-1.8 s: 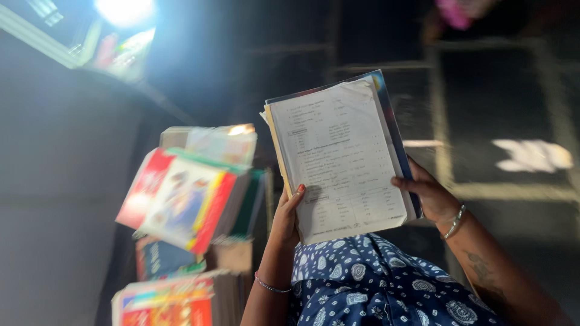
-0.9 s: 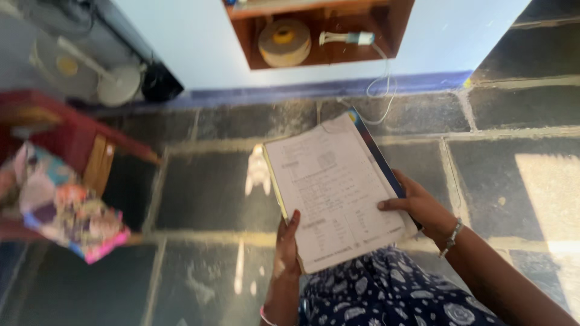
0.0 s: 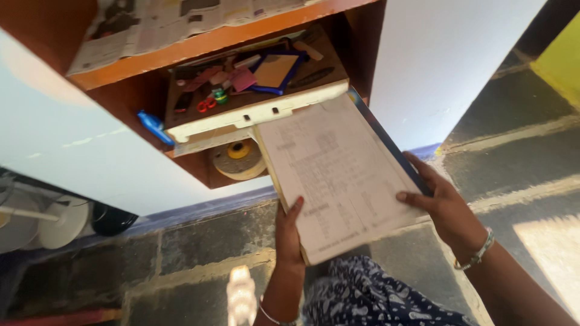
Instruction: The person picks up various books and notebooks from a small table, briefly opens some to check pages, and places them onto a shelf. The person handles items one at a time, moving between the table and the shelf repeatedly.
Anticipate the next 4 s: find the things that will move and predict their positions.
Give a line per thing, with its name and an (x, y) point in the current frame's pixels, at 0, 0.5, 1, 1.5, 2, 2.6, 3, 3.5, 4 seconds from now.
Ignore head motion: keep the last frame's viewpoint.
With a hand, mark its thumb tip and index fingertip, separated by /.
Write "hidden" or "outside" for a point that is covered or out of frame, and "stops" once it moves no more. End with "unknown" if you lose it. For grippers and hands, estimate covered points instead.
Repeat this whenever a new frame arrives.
worn coverless workbook: (337, 177) outside outside outside outside outside outside outside outside
left hand: (301, 199)/(299, 185) (286, 8)/outside outside outside outside outside outside (230, 6)/outside (222, 13)/(222, 6)
right hand: (399, 199)/(405, 160) outside outside outside outside outside outside (273, 16)/(261, 3) (282, 21)/(269, 7)

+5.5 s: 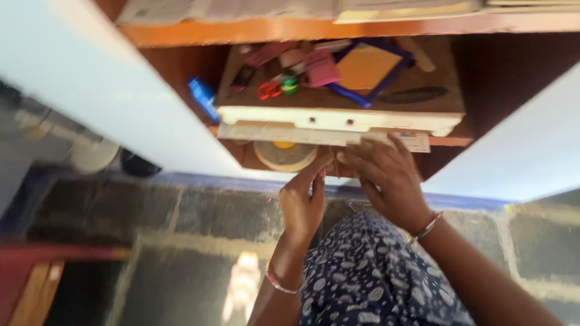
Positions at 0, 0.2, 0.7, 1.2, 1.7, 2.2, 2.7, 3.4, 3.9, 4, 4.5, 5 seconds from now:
left hand: (320, 173)/(328, 156) (262, 250)/(267, 232) outside outside unknown
right hand: (361, 175)/(342, 158) (303, 233)/(285, 229) outside outside outside unknown

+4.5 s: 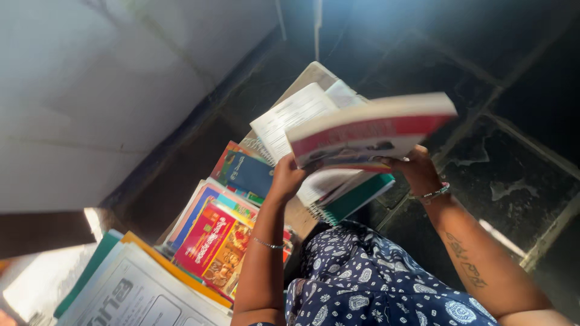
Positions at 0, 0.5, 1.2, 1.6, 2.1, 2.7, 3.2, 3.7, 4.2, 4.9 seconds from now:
red science textbook with rocket cover: (367, 136) outside outside outside outside hidden hidden hidden hidden hidden
left hand: (321, 165)/(320, 155) (565, 289)/(568, 267) outside outside outside unknown
right hand: (384, 161)/(386, 147) outside outside outside outside unknown

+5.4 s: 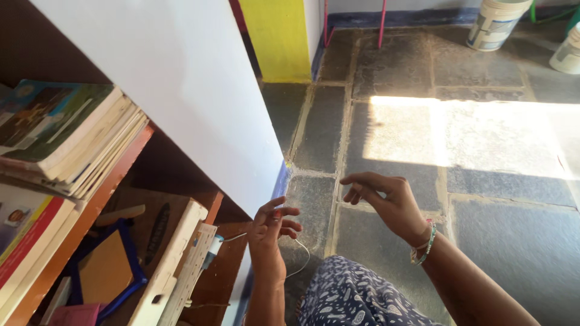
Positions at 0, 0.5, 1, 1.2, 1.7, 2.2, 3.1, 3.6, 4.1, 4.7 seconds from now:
left hand: (277, 211)/(284, 201) (174, 240)/(177, 228) outside outside outside outside outside outside outside outside
right hand: (355, 188)/(346, 181) (268, 199)/(255, 196) (125, 207)/(96, 195) (75, 232)/(31, 226) (70, 235)/(37, 239) outside outside outside unknown

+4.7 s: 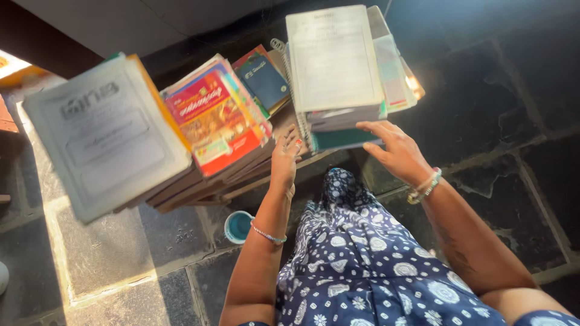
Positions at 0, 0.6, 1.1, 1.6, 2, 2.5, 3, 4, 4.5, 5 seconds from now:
bundle of printed exam papers: (333, 59) (324, 47) (166, 77) (119, 130) (124, 118) (98, 64) (72, 76) (181, 259) outside outside
left hand: (297, 143)/(292, 129) (293, 75)/(285, 63) (130, 141)/(120, 133) (99, 183)/(87, 187) (105, 164)/(76, 156) (74, 170)/(58, 157) (72, 165)/(57, 155) outside/(186, 295) outside outside
right hand: (366, 146)/(360, 126) (351, 74)/(359, 44) (216, 76)/(211, 62) (174, 130)/(167, 108) (177, 126)/(172, 116) (149, 86)/(137, 59) (121, 93)/(105, 77) (159, 207)/(156, 208) outside outside

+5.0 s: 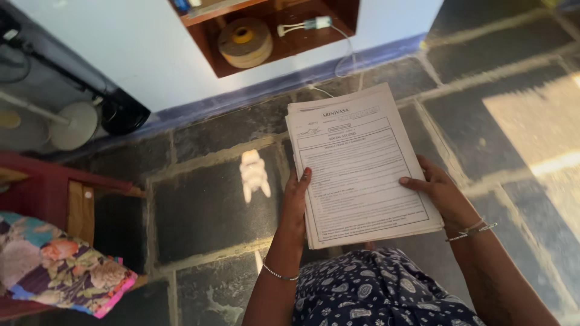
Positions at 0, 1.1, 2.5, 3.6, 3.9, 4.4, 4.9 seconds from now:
bundle of printed exam papers: (361, 168) outside outside outside hidden hidden hidden
left hand: (311, 170)/(311, 159) outside outside outside (207, 69)/(200, 69) (376, 169)/(366, 177) (479, 314)/outside
right hand: (401, 180)/(401, 157) outside outside outside (222, 7)/(209, 22) (306, 129)/(314, 151) (353, 303)/outside

